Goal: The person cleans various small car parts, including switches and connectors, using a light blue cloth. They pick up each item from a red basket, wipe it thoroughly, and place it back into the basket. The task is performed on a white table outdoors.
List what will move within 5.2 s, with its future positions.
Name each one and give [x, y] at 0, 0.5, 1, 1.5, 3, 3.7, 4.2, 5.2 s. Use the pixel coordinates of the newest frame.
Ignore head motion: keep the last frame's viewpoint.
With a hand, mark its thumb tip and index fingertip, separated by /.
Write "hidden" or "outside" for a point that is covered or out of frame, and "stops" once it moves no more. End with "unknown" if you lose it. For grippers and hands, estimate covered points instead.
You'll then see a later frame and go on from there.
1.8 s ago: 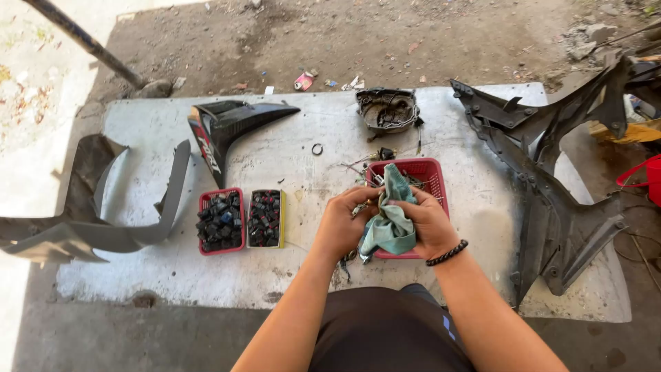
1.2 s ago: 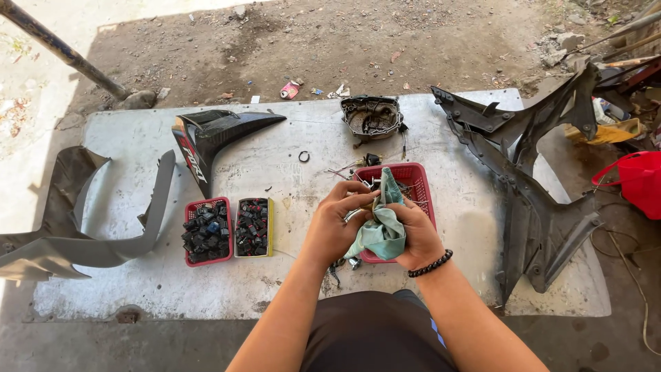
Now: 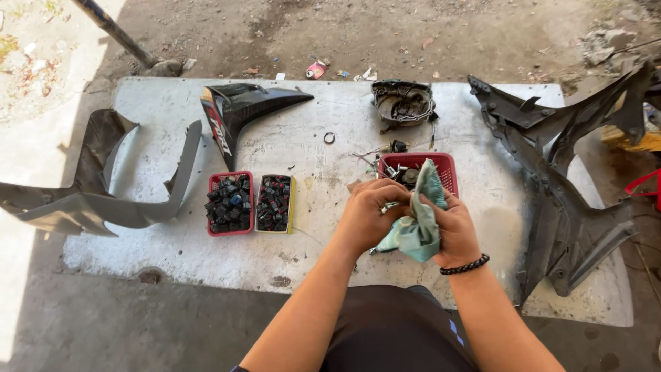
light blue cloth: [418, 221] [426, 219] [425, 216] [428, 231] [375, 248] [366, 241] [373, 244] [349, 236]
small brass bulb socket: [406, 204] [410, 185] [414, 199] [431, 201] hidden hidden hidden hidden
black socket with metal ring and green wires: hidden hidden hidden hidden [349, 235] [330, 232] [333, 230] [328, 207]
left hand: [412, 208]/[410, 202] [404, 189]/[406, 184] [417, 204]/[417, 194] [398, 199]/[402, 189] [337, 237]/[333, 233] [328, 228]/[320, 232] [333, 226]/[319, 223] [310, 214]/[323, 216]
right hand: [421, 196]/[423, 191] [447, 191]/[441, 188] [423, 200]/[430, 194] [450, 200]/[447, 202] [355, 236]/[359, 234] [345, 232]/[350, 224] [351, 228]/[363, 217] [356, 212]/[354, 214]

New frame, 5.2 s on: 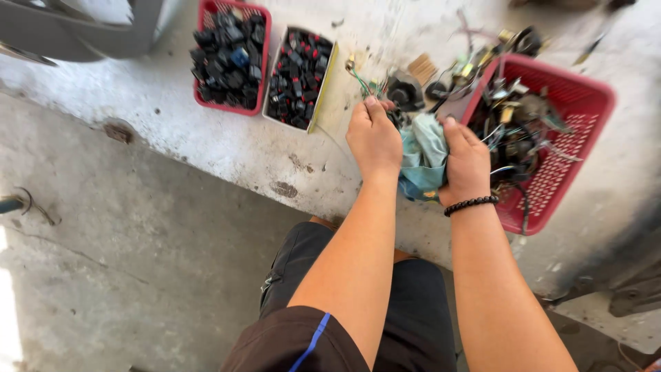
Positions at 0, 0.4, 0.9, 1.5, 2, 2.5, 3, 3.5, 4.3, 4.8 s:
light blue cloth: [421, 155] [509, 189] outside outside outside outside outside [608, 267] [444, 176] [395, 159]
black socket with metal ring and green wires: [405, 93] [503, 104] outside outside outside outside outside outside hidden hidden
small silver bulb socket: hidden hidden hidden hidden hidden hidden hidden hidden [417, 141] [388, 136]
left hand: [368, 99]/[391, 109] [526, 132]/[481, 121] outside outside outside outside outside outside/[639, 156] [428, 149]/[412, 140] [379, 146]/[376, 141]
right hand: [452, 118]/[445, 120] [586, 122]/[548, 102] outside outside outside outside outside outside [463, 147]/[453, 164] [396, 138]/[402, 145]

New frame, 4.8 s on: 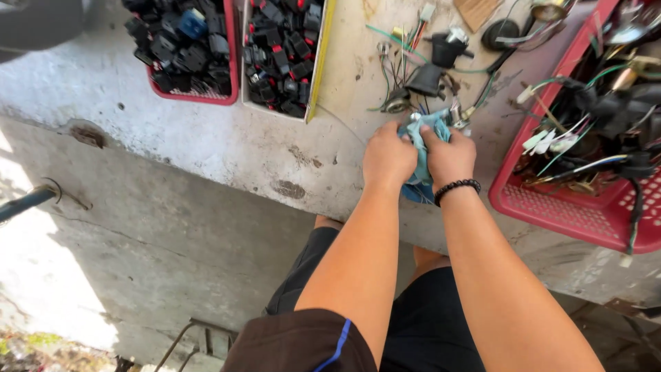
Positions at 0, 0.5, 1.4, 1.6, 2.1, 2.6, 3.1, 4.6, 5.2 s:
light blue cloth: [426, 150] [481, 171] hidden hidden hidden hidden hidden hidden hidden
small silver bulb socket: [415, 121] [473, 143] hidden hidden hidden hidden hidden hidden hidden
left hand: [404, 136]/[399, 128] [452, 174]/[467, 143] unknown
right hand: [426, 123]/[434, 131] [481, 160]/[483, 164] unknown

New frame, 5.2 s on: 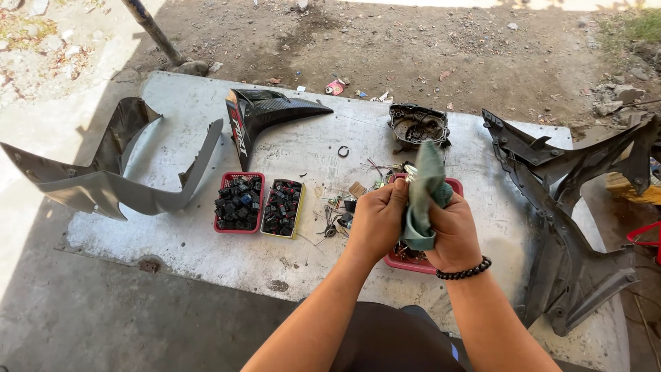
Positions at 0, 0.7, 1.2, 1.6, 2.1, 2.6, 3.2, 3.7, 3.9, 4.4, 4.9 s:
light blue cloth: [423, 198] [440, 203] [465, 214] [431, 219] [354, 227] [363, 235] [362, 237] [398, 233] [416, 218] [411, 203] [391, 198]
small silver bulb socket: [410, 174] [422, 206] hidden hidden hidden hidden hidden hidden hidden hidden hidden
round black rubber socket with brass center: [345, 220] [345, 220] [345, 220] [345, 220] [345, 220] [344, 224] [347, 230] [400, 211] [404, 192] [387, 178] [380, 184]
left hand: [403, 180]/[415, 206] [430, 213]/[430, 207] [417, 203]/[410, 190] [393, 203]/[387, 193] [340, 222]/[338, 222] [326, 236]/[320, 233] [330, 237]/[324, 230] [381, 215]/[376, 198] [393, 199]/[386, 187] [382, 182]/[375, 170] [379, 186]/[370, 195]
right hand: [420, 192]/[422, 210] [432, 192]/[439, 186] [483, 188]/[496, 186] [443, 192]/[452, 190] [357, 221]/[358, 219] [337, 231]/[342, 224] [341, 233]/[342, 235] [410, 209]/[402, 219] [433, 192]/[421, 193] [428, 175]/[424, 176] [391, 178]/[392, 182]

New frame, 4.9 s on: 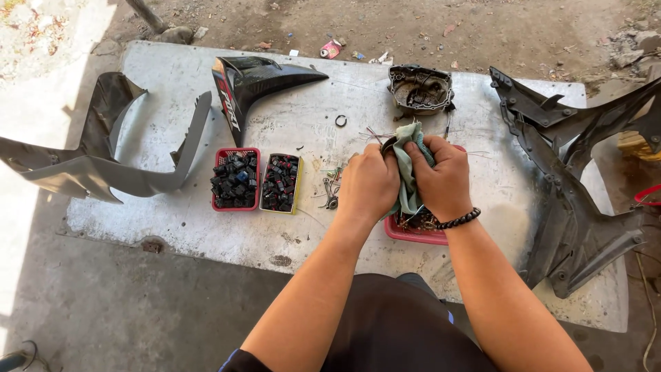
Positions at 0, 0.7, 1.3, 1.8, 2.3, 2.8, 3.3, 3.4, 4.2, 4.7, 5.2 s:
light blue cloth: [408, 165] [417, 171] [400, 165] [418, 173] [446, 196] [454, 204] [373, 213] [363, 214] [360, 203] [368, 194] [392, 192]
round black rubber socket with brass center: [390, 148] [380, 143] [387, 150] [405, 163] [450, 152] [440, 179] [440, 179] [440, 179] [440, 179] [440, 179] hidden
black headlight socket with cable and white plug: [347, 178] [347, 178] [347, 178] [347, 178] [347, 178] [347, 178] [347, 178] [347, 178] [346, 177] [352, 178] [376, 158]
left hand: [395, 153]/[384, 162] [379, 146]/[373, 156] [395, 155]/[395, 146] [420, 177]/[421, 165] [438, 151]/[408, 142] [412, 152]/[397, 152] [344, 189]/[342, 196] [339, 193]/[336, 200] [344, 184]/[338, 175] [355, 175]/[352, 178] [362, 151]/[371, 151]
right hand: [408, 143]/[409, 148] [434, 133]/[426, 140] [389, 151]/[396, 146] [420, 144]/[423, 148] [475, 153]/[474, 160] [494, 166]/[486, 178] [385, 193]/[383, 199] [372, 197]/[372, 201] [357, 181]/[359, 176] [374, 184]/[372, 183] [410, 164]/[404, 164]

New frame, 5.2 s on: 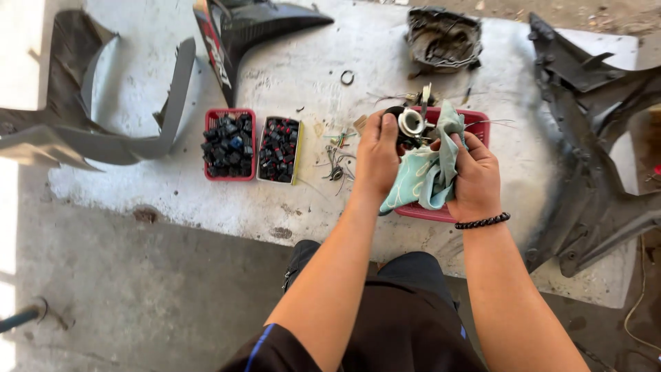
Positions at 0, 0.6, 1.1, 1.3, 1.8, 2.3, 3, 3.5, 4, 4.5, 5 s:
light blue cloth: [428, 170] [461, 159] [462, 175] [473, 173] [469, 175] [486, 168] [460, 164] [451, 146] [434, 163] [460, 117] [483, 157]
black headlight socket with cable and white plug: [407, 124] [464, 114] [478, 124] [477, 122] [473, 128] [443, 137] [427, 121] [420, 120] [418, 102] [449, 125] [445, 108]
left hand: [390, 114]/[400, 113] [458, 100]/[472, 85] [477, 116]/[483, 100] [462, 97]/[482, 87] [482, 121]/[475, 112] [442, 117]/[446, 129] [404, 90]/[418, 75] [421, 89]/[418, 100] [382, 68]/[400, 81] [427, 88]/[433, 105] [416, 69]/[428, 91]
right hand: [456, 134]/[447, 134] [464, 128]/[469, 116] [466, 142]/[464, 135] [482, 138]/[478, 119] [487, 137]/[488, 111] [489, 126]/[490, 113] [474, 120]/[469, 104] [439, 133]/[450, 117] [432, 139]/[438, 111] [470, 97]/[457, 103] [539, 90]/[513, 121]

